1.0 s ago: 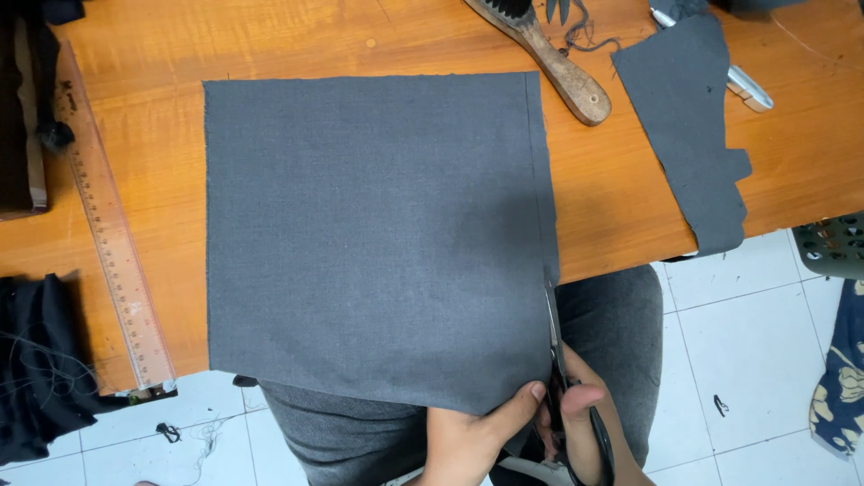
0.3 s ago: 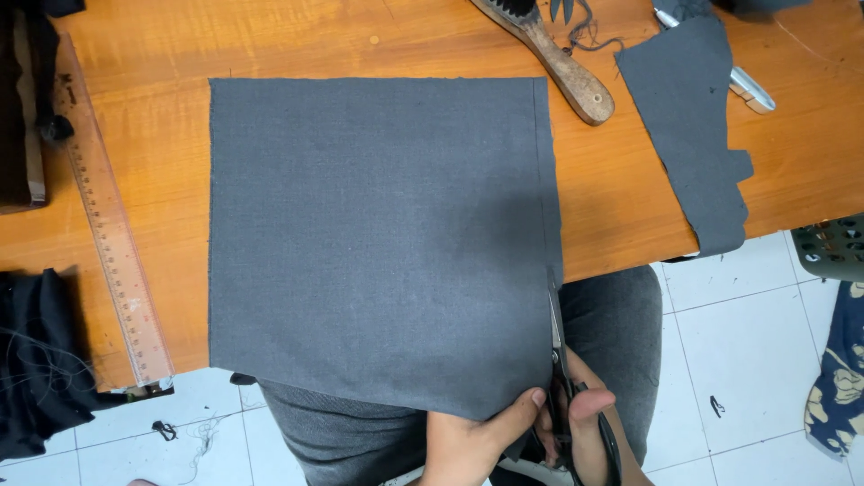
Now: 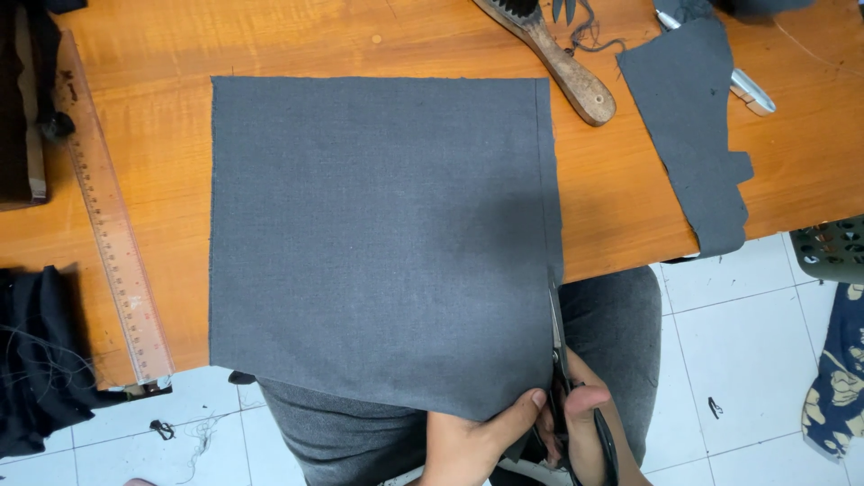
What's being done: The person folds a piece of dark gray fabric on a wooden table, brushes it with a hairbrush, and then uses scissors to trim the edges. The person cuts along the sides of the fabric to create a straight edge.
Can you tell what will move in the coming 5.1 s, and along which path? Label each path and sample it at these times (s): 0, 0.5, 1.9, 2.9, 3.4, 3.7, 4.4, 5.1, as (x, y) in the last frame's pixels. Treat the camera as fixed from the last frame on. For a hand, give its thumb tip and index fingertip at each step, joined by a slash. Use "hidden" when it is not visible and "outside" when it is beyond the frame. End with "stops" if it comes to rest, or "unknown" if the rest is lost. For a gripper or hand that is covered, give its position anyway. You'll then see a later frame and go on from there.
large dark gray rectangular fabric piece: (385, 238) (385, 240) (384, 245) (331, 234) (314, 234) (307, 241) (324, 248) (340, 239)
large black scissors: (567, 392) (568, 393) (569, 387) (569, 385) (557, 400) (551, 408) (583, 389) (560, 381)
left hand: (539, 387)/(524, 367) (541, 390)/(538, 398) (534, 408)/(521, 381) (473, 299)/(440, 204) (497, 313)/(505, 291) (466, 312)/(497, 288) (473, 330)/(509, 311) (488, 329)/(521, 318)
right hand: (587, 393)/(549, 380) (595, 384)/(548, 402) (585, 385)/(523, 355) (547, 357)/(552, 379) (532, 410)/(545, 370) (564, 413)/(558, 375) (600, 416)/(545, 343) (559, 391)/(525, 332)

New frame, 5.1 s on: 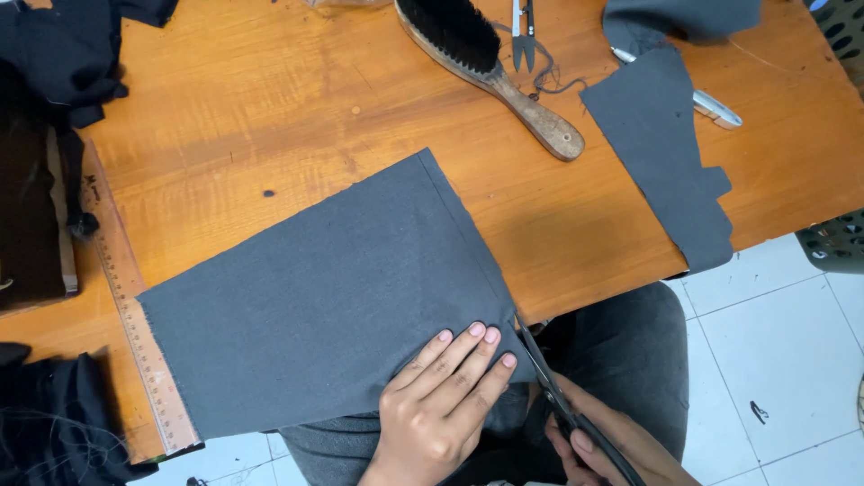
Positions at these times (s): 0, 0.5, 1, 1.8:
large dark gray rectangular fabric piece: (337, 305) (346, 303) (338, 307) (288, 320)
large black scissors: (568, 413) (570, 410) (568, 402) (567, 393)
left hand: (483, 376)/(515, 360) (483, 376)/(523, 363) (489, 353)/(484, 298) (474, 337)/(424, 249)
right hand: (566, 425)/(531, 365) (568, 420)/(529, 390) (559, 415)/(528, 389) (563, 407)/(532, 383)

